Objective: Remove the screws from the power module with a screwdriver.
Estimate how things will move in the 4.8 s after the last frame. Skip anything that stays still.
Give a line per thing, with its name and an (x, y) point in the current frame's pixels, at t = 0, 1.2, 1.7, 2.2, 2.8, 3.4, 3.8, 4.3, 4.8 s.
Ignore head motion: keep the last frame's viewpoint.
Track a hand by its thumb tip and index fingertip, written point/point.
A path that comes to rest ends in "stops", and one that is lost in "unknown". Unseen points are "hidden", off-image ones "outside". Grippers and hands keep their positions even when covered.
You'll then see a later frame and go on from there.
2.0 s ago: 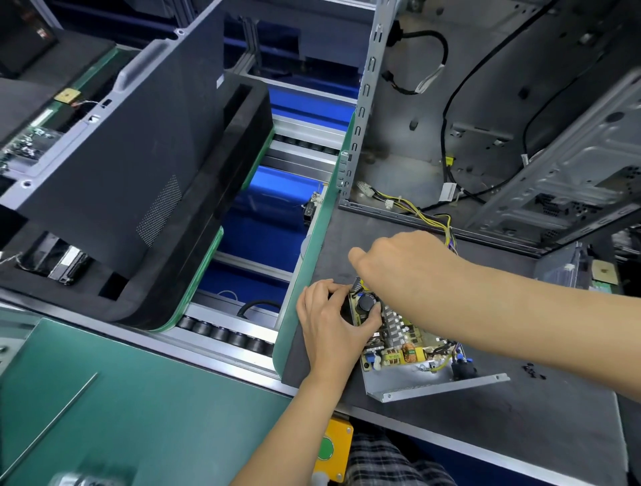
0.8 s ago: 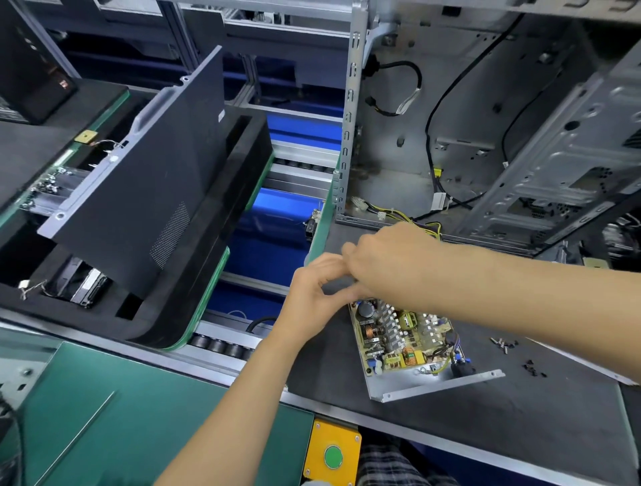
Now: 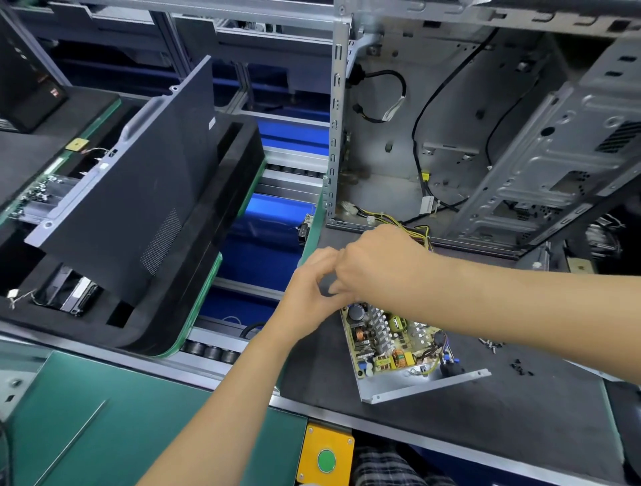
yellow and black screwdriver: hidden (347, 286) (349, 290) (353, 287) hidden hidden (518, 281) (505, 340) (497, 340)
open power supply module with circuit board and wires: (395, 339) (395, 339) (395, 339) (395, 339) (395, 339) (395, 339) (395, 339) (409, 337) (417, 344)
left hand: (369, 290)/(370, 266) (357, 295)/(358, 272) (360, 295)/(359, 274) (369, 294)/(373, 274) (370, 299)/(369, 275) (372, 291)/(387, 281) (470, 266)/(459, 236) (446, 267)/(437, 272) (455, 298)/(457, 290)
right hand: (334, 271)/(356, 271) (347, 260)/(331, 251) (342, 263)/(366, 268) (359, 277)/(366, 271) (348, 270)/(366, 266) (376, 274)/(397, 277) (527, 295)/(541, 290) (517, 361)/(516, 349) (514, 367)/(521, 354)

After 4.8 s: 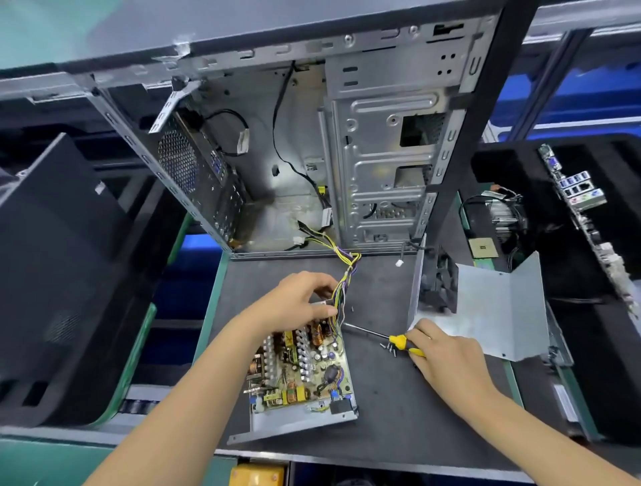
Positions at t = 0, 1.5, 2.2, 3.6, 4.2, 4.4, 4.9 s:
yellow and black screwdriver: (399, 342) (372, 291) (369, 262) (372, 232) (360, 215) (367, 214) (359, 282)
left hand: (337, 310)/(341, 301) (327, 274)/(324, 282) (305, 248)/(322, 245) (299, 245)/(314, 238) (289, 243)/(306, 231) (282, 242)/(299, 230) (315, 297)/(321, 289)
right hand: (419, 366)/(418, 353) (363, 300)/(369, 306) (359, 275)/(371, 261) (380, 209)/(385, 233) (387, 200)/(383, 204) (396, 196)/(391, 202) (355, 269)/(370, 273)

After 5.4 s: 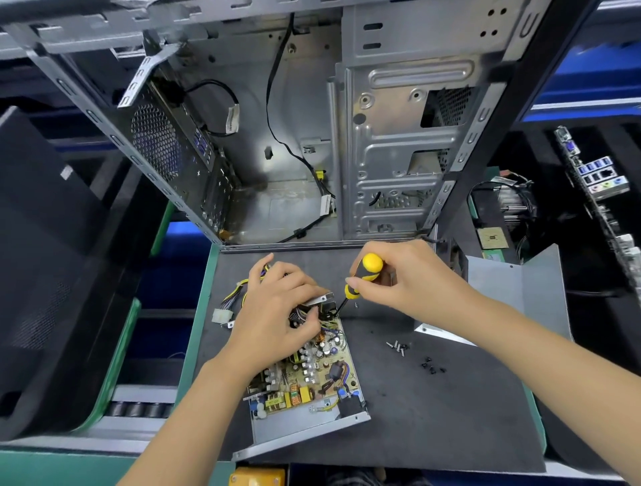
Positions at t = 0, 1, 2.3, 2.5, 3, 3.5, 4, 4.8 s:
left hand: (317, 306)/(327, 299) (317, 306)/(325, 299) (317, 306)/(326, 299) (318, 307)/(326, 298) (345, 290)/(341, 282) (347, 295)/(342, 291) (353, 285)/(345, 274) (365, 298)/(366, 276)
right hand: (347, 281)/(358, 282) (341, 284)/(352, 281) (337, 283)/(352, 282) (334, 285)/(351, 281) (332, 292)/(337, 260) (320, 281)/(344, 256) (338, 278)/(347, 256) (366, 261)/(349, 245)

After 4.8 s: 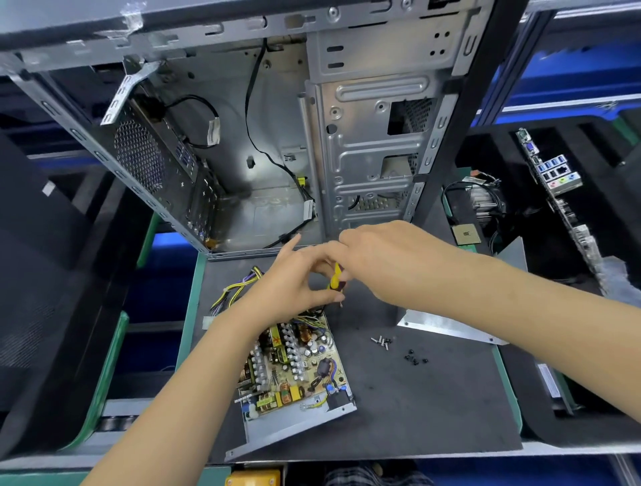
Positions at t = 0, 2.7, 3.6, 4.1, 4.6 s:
yellow and black screwdriver: (335, 280) hidden (315, 284) (310, 291) (353, 277)
left hand: (347, 296)/(347, 275) (324, 305)/(311, 278) (321, 292)/(318, 273) (330, 298)/(327, 272) (371, 284)/(356, 267)
right hand: (345, 260)/(329, 246) (298, 281)/(318, 272) unknown

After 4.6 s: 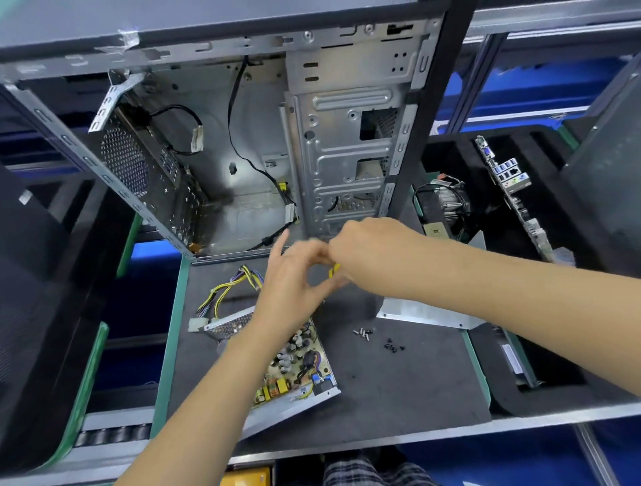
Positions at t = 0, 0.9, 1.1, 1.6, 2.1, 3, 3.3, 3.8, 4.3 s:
yellow and black screwdriver: (334, 271) (385, 272) (356, 288) (306, 299) (299, 297) (312, 300) (327, 316) (316, 365) (314, 371)
left hand: (350, 276)/(336, 261) (338, 299)/(333, 294) (298, 304)/(286, 293) (262, 321)/(254, 308) (255, 317)/(244, 304) (270, 331)/(262, 314) (242, 360)/(238, 348) (239, 375)/(278, 390) (235, 370)/(280, 396)
right hand: (346, 266)/(348, 263) (397, 269)/(415, 275) (372, 282)/(379, 290) (317, 291)/(331, 299) (313, 291)/(325, 301) (318, 279)/(357, 305) (331, 298)/(362, 319) (313, 355)/(350, 360) (308, 362)/(344, 364)

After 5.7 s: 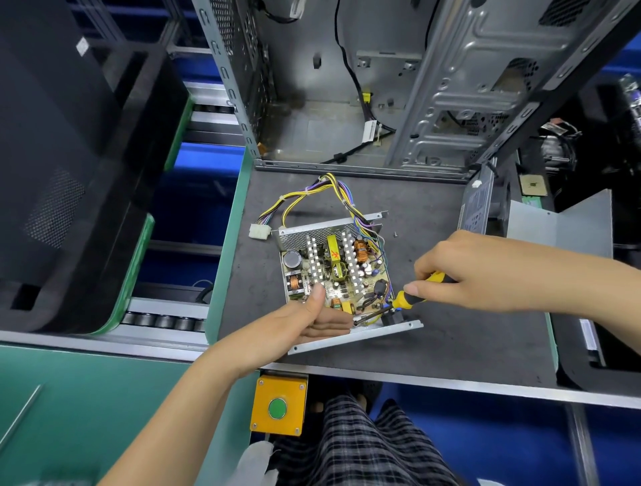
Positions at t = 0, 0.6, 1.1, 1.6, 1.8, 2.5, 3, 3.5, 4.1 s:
yellow and black screwdriver: (403, 301) (409, 298) (421, 299) (438, 278) (407, 274) (399, 274) (434, 302) (417, 304) (417, 304)
left hand: (321, 286)/(355, 318) (327, 288)/(363, 318) (327, 285)/(365, 319) (328, 288)/(367, 324) (329, 289)/(366, 323) (334, 288)/(371, 323) stops
right hand: (401, 286)/(438, 296) (408, 282)/(446, 295) (417, 285)/(454, 296) (423, 296)/(433, 300) (392, 287)/(397, 297) (389, 287)/(399, 292) (425, 298)/(433, 298) (406, 299)/(420, 300) (410, 299)/(420, 300)

